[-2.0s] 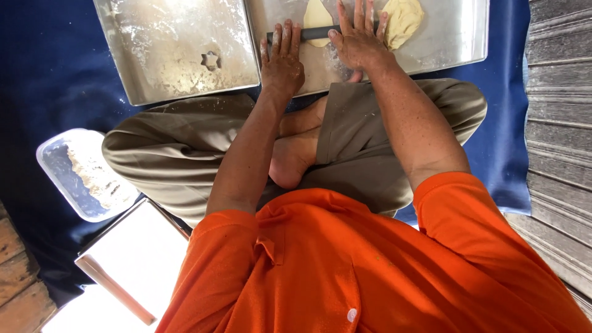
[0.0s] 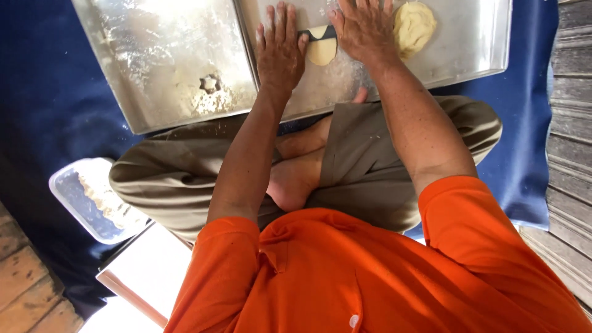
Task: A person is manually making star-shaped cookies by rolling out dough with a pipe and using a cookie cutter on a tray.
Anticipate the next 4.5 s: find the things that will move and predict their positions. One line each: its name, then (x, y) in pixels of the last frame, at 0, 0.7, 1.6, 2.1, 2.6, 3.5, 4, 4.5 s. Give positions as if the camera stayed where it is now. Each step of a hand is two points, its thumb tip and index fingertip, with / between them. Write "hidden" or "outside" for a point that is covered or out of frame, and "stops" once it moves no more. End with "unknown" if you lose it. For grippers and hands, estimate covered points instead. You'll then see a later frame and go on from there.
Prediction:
dark grey rolling pipe: (331, 31) (331, 27) (328, 8) (328, 11) (329, 12) (329, 15) (328, 23) (326, 31)
left hand: (305, 36)/(291, 8) (303, 57)/(302, 22) (323, 45)/outside (325, 48)/(314, 2) (319, 51)/(319, 4) outside outside outside

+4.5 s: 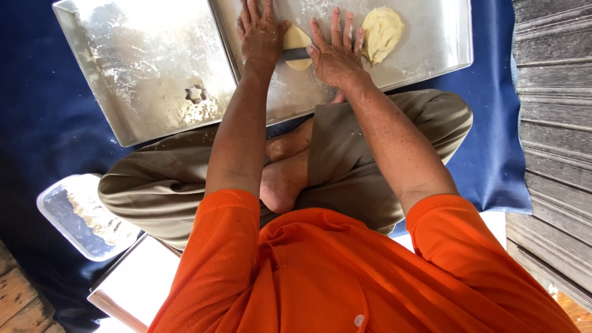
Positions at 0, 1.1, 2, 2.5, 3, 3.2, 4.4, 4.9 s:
dark grey rolling pipe: (305, 53) (300, 69) (319, 70) stops
flattened dough piece: (297, 45) (297, 45) (297, 45) (302, 47) (304, 45) (305, 46) (168, 48) (153, 66)
left hand: (286, 22)/outside (275, 44)/(266, 21) (286, 28)/(292, 7) (293, 26)/(296, 19) (303, 28)/(300, 33) (306, 22)/(305, 23) (156, 48)/(148, 37) (130, 79)/(122, 67)
right hand: (313, 48)/(317, 20) (315, 67)/(321, 48) (328, 42)/(318, 26) (322, 39)/(313, 27) (315, 45)/(308, 30) (315, 42)/(312, 38) (321, 40)/(309, 27) (300, 61)/(294, 51)

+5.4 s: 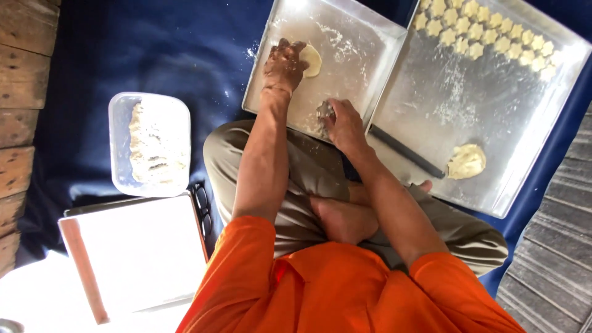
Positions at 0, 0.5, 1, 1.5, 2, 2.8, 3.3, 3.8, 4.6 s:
flattened dough piece: (309, 60) (304, 61) (304, 61) (304, 61) (304, 61) (311, 75) (312, 75) (309, 81) (303, 99)
metal star cookie cutter: (325, 111) (311, 61) (311, 61) (307, 66) (307, 69) (310, 73) (309, 74) (305, 73) (301, 79)
left hand: (304, 63)/(303, 46) (281, 27)/(271, 9) (307, 55)/(283, 52) (301, 63)/(283, 64) (295, 51)/(297, 39) (311, 61)/(310, 52) (313, 75)/(308, 61) (298, 80)/(306, 61) (299, 119)/(302, 108)
right hand: (324, 121)/(327, 101) (311, 71)/(314, 51) (317, 60)/(325, 62) (326, 62)/(327, 63) (319, 67)/(326, 64) (326, 72)/(315, 59) (315, 72)/(317, 70) (313, 92)/(312, 88) (306, 87)/(305, 62)

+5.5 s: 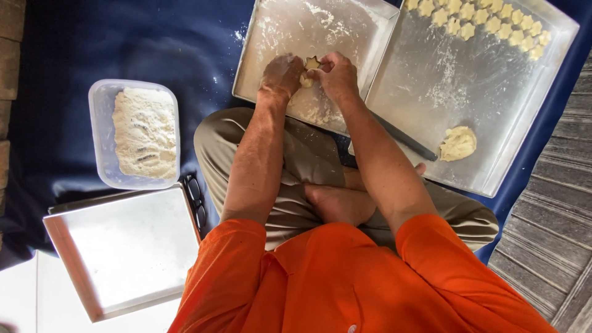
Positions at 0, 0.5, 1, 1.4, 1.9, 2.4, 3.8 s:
flattened dough piece: (305, 81) (294, 96) stops
metal star cookie cutter: (312, 64) (317, 63) (325, 68) (322, 63) (284, 54) hidden (252, 44)
star-shaped dough cookie: (312, 64) (317, 63) (323, 68) (321, 65) (302, 63) (303, 60) (340, 121)
left hand: (296, 75)/(297, 73) (298, 85)/(292, 62) (306, 71)/(300, 66) (314, 64)/(315, 61) (278, 46)/(269, 49) (278, 41)/(279, 44) (331, 125)/(338, 115)
right hand: (305, 75)/(320, 63) (311, 79)/(321, 54) (329, 79)/(333, 63) (323, 80)/(326, 61) (314, 61)/(311, 45) (305, 66)/(310, 51) (347, 123)/(344, 118)

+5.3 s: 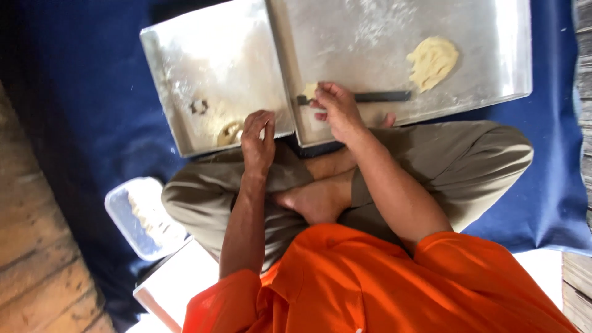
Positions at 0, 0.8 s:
star-shaped dough cookie: (311, 91) outside
right hand: (318, 90)/(315, 88) outside

